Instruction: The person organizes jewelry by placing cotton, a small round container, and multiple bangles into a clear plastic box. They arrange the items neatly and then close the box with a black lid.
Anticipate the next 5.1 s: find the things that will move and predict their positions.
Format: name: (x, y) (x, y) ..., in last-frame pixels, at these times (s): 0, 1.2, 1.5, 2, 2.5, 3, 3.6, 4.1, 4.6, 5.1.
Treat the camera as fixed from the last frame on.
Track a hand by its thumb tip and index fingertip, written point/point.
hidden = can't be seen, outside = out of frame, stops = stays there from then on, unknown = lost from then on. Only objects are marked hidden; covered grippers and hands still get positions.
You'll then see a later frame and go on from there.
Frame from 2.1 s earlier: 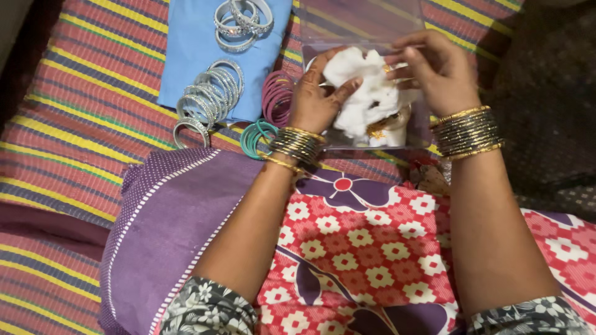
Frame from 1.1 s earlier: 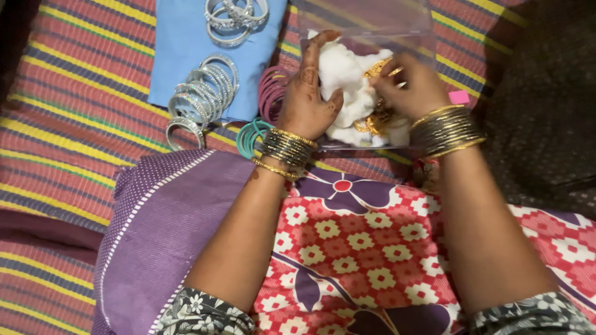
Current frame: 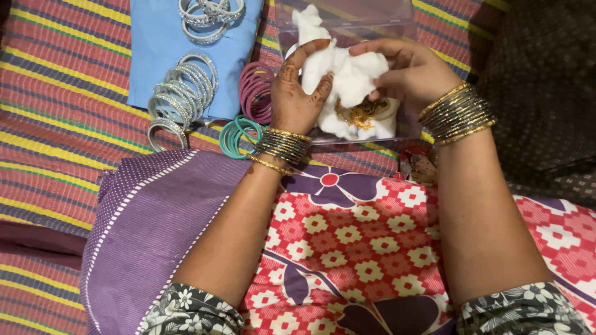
white cotton wad: (340, 70) (368, 53) (367, 52) (357, 55) (346, 63) (328, 67) (372, 77) (371, 69) (369, 111) (380, 102)
left hand: (329, 77)/(323, 43) (345, 69)/(342, 58) (349, 66)/(340, 66) (339, 57)/(333, 53) (334, 61)/(337, 47) (333, 72)/(330, 29) (349, 80)/(352, 52) (351, 67)/(347, 51) (349, 116)/(364, 81) (361, 110)/(351, 61)
right hand: (373, 85)/(353, 58) (407, 40)/(416, 36) (387, 67)/(394, 51) (401, 71)/(388, 51) (383, 78)/(356, 69) (326, 130)/(348, 116) (402, 93)/(407, 77) (408, 69)/(422, 48) (395, 106)/(403, 94) (404, 73)/(412, 49)

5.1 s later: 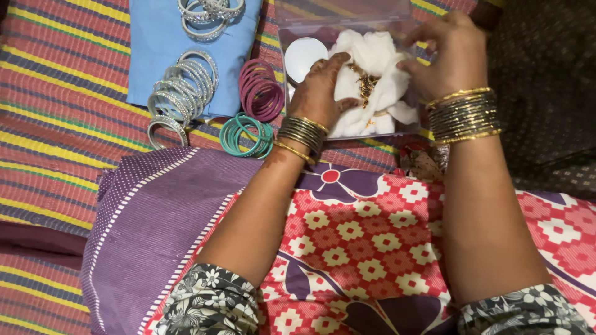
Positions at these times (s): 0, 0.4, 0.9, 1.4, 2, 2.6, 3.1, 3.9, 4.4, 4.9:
white cotton wad: (374, 98) (354, 88) (355, 88) (356, 86) (374, 88) (372, 83) (375, 82) (375, 74) (368, 77) (383, 85)
left hand: (356, 106)/(345, 56) (346, 94)/(330, 32) (321, 93)/(329, 60) (345, 99)/(351, 67) (353, 100)/(350, 57) (359, 119)/(367, 87) (361, 101)/(373, 80) (364, 128)/(380, 78) (354, 113)/(357, 60) (371, 88)/(377, 58)
right hand: (398, 68)/(407, 43) (357, 101)/(364, 71) (377, 96)/(378, 88) (363, 90)/(357, 75) (409, 71)/(417, 49) (387, 81)/(391, 65) (400, 91)/(402, 82) (393, 113)/(388, 105) (384, 109)/(378, 92) (431, 90)/(425, 75)

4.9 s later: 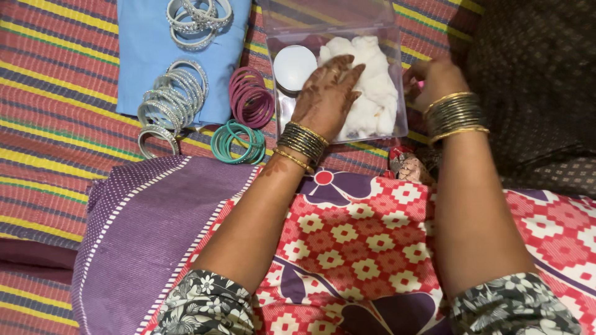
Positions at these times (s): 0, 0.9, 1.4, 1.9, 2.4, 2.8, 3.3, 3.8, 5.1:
white cotton wad: (370, 88) (350, 93) (351, 94) (349, 88) (347, 91) (343, 85) (363, 76) (353, 71) (341, 87)
nail polish bottle with pink cap: (417, 86) (356, 45) (354, 47) (365, 39) stops
left hand: (358, 92)/(363, 62) (336, 92)/(336, 59) (346, 105)/(340, 65) (327, 99)/(331, 67) (308, 98)/(309, 97) (327, 114)/(316, 103) (306, 94)/(305, 87) (316, 102)/(308, 95) (294, 90)/(283, 89)
right hand: (416, 92)/(410, 78) (370, 55)/(367, 46) (364, 60)/(357, 49) (359, 111)/(357, 67) (366, 87)/(369, 73) (343, 128)/(350, 94) (332, 102)/(331, 91) (339, 108)/(326, 92) (332, 94)/(326, 78)

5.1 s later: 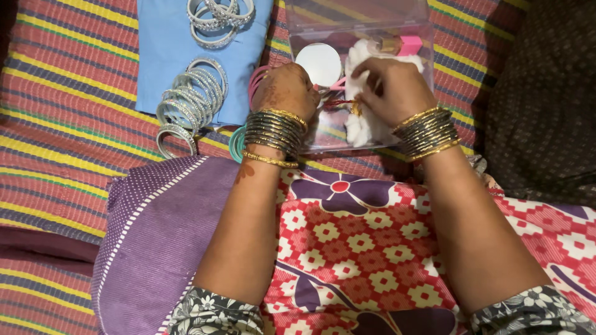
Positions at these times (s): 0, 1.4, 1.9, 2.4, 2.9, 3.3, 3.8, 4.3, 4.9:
white cotton wad: (368, 88) (375, 80) (391, 70) (410, 57) (407, 57) (406, 56) (407, 57) (400, 56) (374, 90)
gold necklace with red cord: (354, 106) (355, 101) (375, 108) (378, 108) (377, 108) (377, 107) (378, 107) (378, 105) hidden
thin pink stick: (337, 86) (354, 144) stops
left hand: (319, 91)/(307, 89) (324, 130)/(327, 116) (328, 126)/(335, 119) (348, 95)/(349, 89) (358, 79)/(352, 74) (336, 81)/(332, 76) (348, 84)/(351, 81) (355, 98)/(351, 95) (339, 105)/(344, 94)
right hand: (358, 96)/(353, 79) (383, 132)/(367, 119) (425, 65)/(418, 52) (460, 45)/(442, 29) (459, 44)/(440, 30) (456, 45)/(436, 30) (447, 47)/(433, 33) (435, 50)/(425, 34) (372, 108)/(366, 81)

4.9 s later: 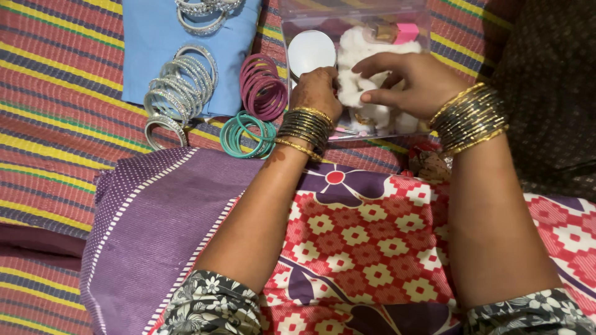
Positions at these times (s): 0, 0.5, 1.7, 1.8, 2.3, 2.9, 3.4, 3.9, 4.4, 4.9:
white cotton wad: (368, 79) (376, 74) (368, 83) (368, 82) (302, 118) stops
bunch of teal bangles: (248, 136) (248, 136) (248, 136) (248, 136) (235, 137) (223, 137) (226, 138) (220, 135) (263, 106) (274, 107)
left hand: (333, 96)/(338, 84) (357, 91)/(344, 81) (359, 108)/(356, 52) (362, 101)/(357, 53) (286, 69)/(286, 51) (202, 122)/(199, 127) (210, 125)/(202, 126) (187, 100)/(197, 106) (292, 135)/(257, 67) (298, 132)/(276, 71)
right hand: (365, 97)/(359, 70) (384, 102)/(393, 94) (385, 106)/(376, 77) (386, 109)/(377, 73) (301, 97)/(297, 69) (245, 158)/(236, 130) (242, 154)/(241, 140) (241, 136)/(245, 128) (275, 103)/(271, 103) (280, 100)/(274, 97)

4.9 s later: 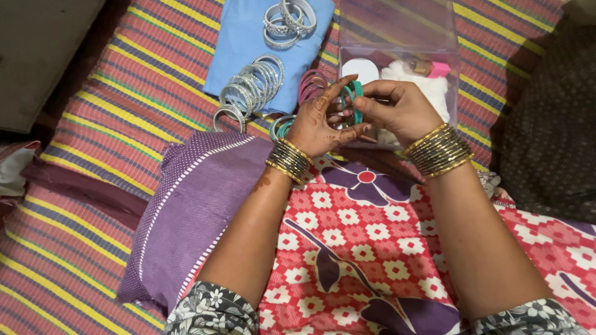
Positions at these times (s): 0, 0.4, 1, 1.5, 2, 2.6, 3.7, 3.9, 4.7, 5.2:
bunch of teal bangles: (352, 103) (354, 104) (340, 91) (357, 107) (369, 113) (358, 120) stops
bunch of teal bangles: (282, 128) (282, 128) (282, 128) (282, 128) (282, 128) (305, 132) (293, 133) (302, 135) (319, 106) (358, 100)
left hand: (365, 130)/(355, 76) (366, 133)/(362, 76) (359, 112)/(338, 65) (367, 137)/(353, 65) (288, 105)/(290, 89) (300, 142)/(295, 130) (312, 141)/(296, 126) (299, 149)/(298, 135) (333, 99)/(330, 101) (333, 80)/(341, 77)
right hand: (357, 99)/(350, 97) (372, 98)/(362, 101) (371, 121)/(357, 114) (361, 110)/(348, 92) (361, 132)/(374, 91) (352, 140)/(370, 97) (372, 97)/(370, 91) (373, 97)/(371, 91) (324, 138)/(330, 74) (361, 117)/(369, 68)

